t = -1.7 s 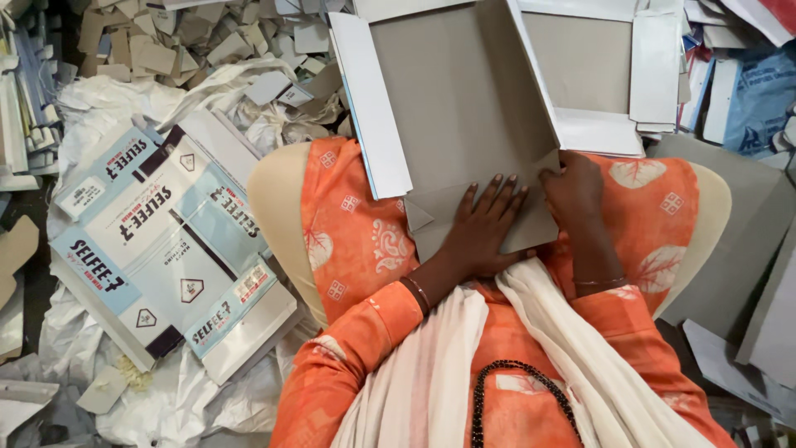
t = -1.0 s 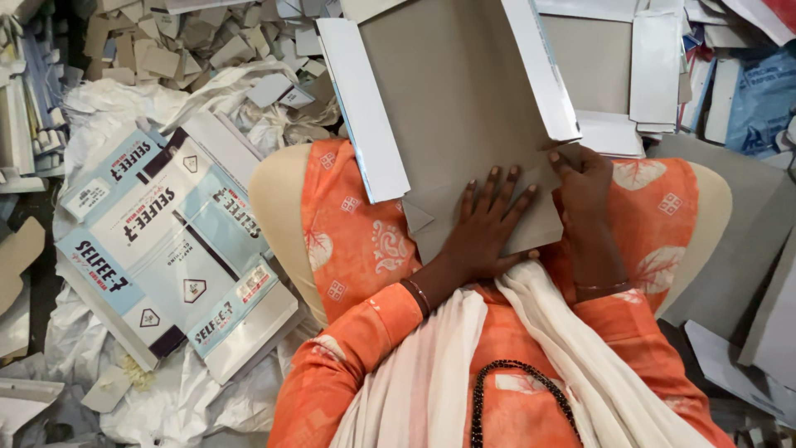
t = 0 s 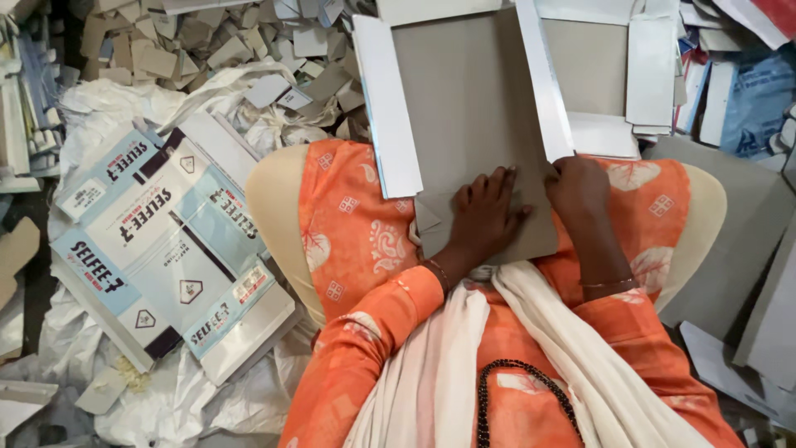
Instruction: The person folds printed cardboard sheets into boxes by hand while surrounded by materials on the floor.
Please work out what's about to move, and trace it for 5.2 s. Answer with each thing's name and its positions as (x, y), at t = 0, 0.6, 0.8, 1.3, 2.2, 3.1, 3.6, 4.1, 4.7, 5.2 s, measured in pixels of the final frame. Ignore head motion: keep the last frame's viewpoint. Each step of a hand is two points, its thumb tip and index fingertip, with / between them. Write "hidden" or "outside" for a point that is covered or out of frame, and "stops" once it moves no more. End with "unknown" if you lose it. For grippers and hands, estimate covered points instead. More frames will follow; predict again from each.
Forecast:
grey cardboard box sheet with white flaps: (465, 122) (461, 119) (459, 115) (478, 111) (477, 115) stops
left hand: (526, 209)/(511, 168) (530, 197)/(509, 148) (529, 197)/(508, 146) (532, 197)/(514, 146) (532, 204)/(509, 155) (440, 204)/(417, 193) (439, 199)/(409, 188) (429, 198)/(398, 188) (399, 187)/(393, 180) (400, 183)/(396, 182)
right hand: (549, 172)/(553, 167) (539, 158)/(543, 157) (542, 160)/(544, 160) (548, 170)/(547, 170) (574, 187)/(565, 178) (391, 128)/(397, 60) (455, 173)/(443, 149) (439, 254)/(432, 188) (427, 257)/(426, 185) (413, 245)/(411, 181)

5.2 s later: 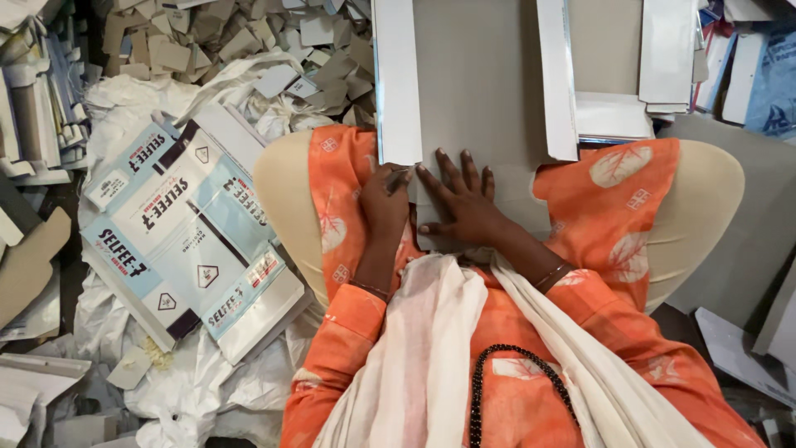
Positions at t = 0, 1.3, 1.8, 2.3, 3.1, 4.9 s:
grey cardboard box sheet with white flaps: (479, 100) (461, 101) (461, 101) (460, 101) (458, 99) (535, 81)
left hand: (409, 172)/(405, 171) (407, 176)/(394, 177) (404, 173)/(398, 171) (399, 172)/(399, 165) (395, 182)/(397, 171) (508, 200)/(506, 147)
right hand: (423, 234)/(420, 169) (418, 221)/(422, 162) (413, 223)/(418, 159) (418, 209)/(426, 150) (419, 209)/(430, 146) (501, 177)/(487, 156)

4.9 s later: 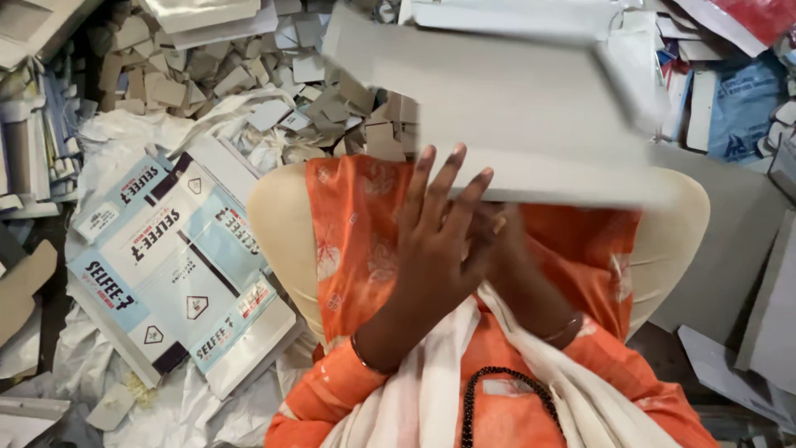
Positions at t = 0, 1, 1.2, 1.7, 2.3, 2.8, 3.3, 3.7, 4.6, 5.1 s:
grey cardboard box sheet with white flaps: (510, 112) (463, 115) (416, 128) (393, 110) (450, 107) (416, 107) (432, 124) (436, 122) (432, 120) (436, 114)
small white cardboard tab: hidden hidden hidden hidden (370, 134) (370, 134) (370, 134) (370, 134) (420, 124) (433, 160)
small white cardboard tab: hidden hidden hidden hidden (476, 162) (476, 162) (476, 162) (484, 186) (477, 200) (477, 201)
left hand: (488, 222)/(484, 174) (469, 212)/(456, 181) (388, 200)/(411, 173) (353, 205)/(356, 191) (337, 174)/(283, 150) (446, 250)/(464, 217) (445, 274)/(479, 245) (477, 269)/(466, 236) (439, 159)/(397, 127) (448, 158)/(419, 134)
right hand: (483, 201)/(469, 181) (523, 225)/(524, 217) (451, 275)/(438, 251) (517, 222)/(480, 178) (519, 214)/(506, 204) (570, 190)/(588, 160) (672, 173)/(676, 152) (494, 199)/(471, 162) (462, 212)/(448, 180) (468, 199)/(458, 173)

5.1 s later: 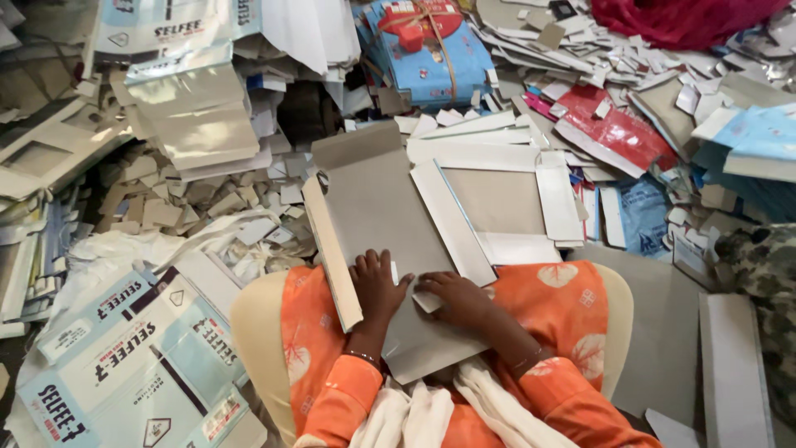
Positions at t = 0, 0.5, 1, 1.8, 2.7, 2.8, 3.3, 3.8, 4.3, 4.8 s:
grey cardboard box sheet with white flaps: (396, 243) (396, 243) (396, 243) (396, 243) (403, 235) (405, 234) (415, 233) (424, 253) (444, 278) (449, 286)
small white cardboard tab: (392, 271) (405, 287) (420, 302) (436, 282) hidden hidden hidden hidden hidden hidden
small white cardboard tab: (427, 300) (443, 267) (440, 276) (437, 285) hidden hidden hidden hidden hidden hidden
left hand: (410, 275)/(384, 256) (415, 280)/(390, 262) (412, 303)/(405, 286) (415, 268)/(417, 259) (311, 243)/(267, 229) (387, 262)/(363, 238) (458, 335)/(465, 299) (435, 369)/(461, 342) (451, 404)/(482, 383) (519, 401)/(519, 369)
right hand: (430, 310)/(419, 287) (441, 286)/(442, 262) (441, 285)/(441, 268) (464, 258)/(455, 250) (478, 291)/(473, 282) (475, 298)/(473, 284) (497, 272)/(492, 261) (518, 335)/(501, 304) (538, 359)/(541, 330) (556, 349)/(537, 345)

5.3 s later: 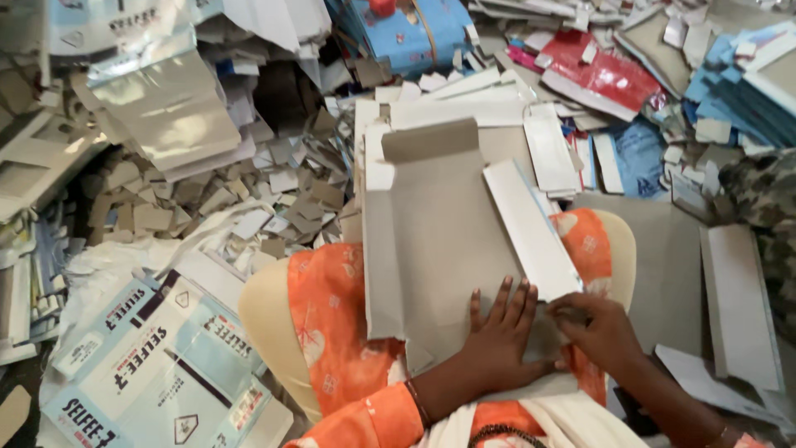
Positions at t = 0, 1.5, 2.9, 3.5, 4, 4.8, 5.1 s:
grey cardboard box sheet with white flaps: (458, 249) (534, 212) (565, 246) (569, 263) (568, 265) (566, 260) (557, 251)
left hand: (560, 368)/(529, 288) (619, 326)/(607, 264) (528, 323)/(531, 323) (513, 302)/(510, 297) (491, 288)/(489, 281) (247, 241)/(258, 235) (359, 307)/(376, 280)
right hand: (558, 322)/(552, 310) outside (560, 302)/(553, 267) (537, 303)/(548, 266) (524, 294)/(542, 264) (532, 306)/(547, 274) (528, 305)/(539, 274)

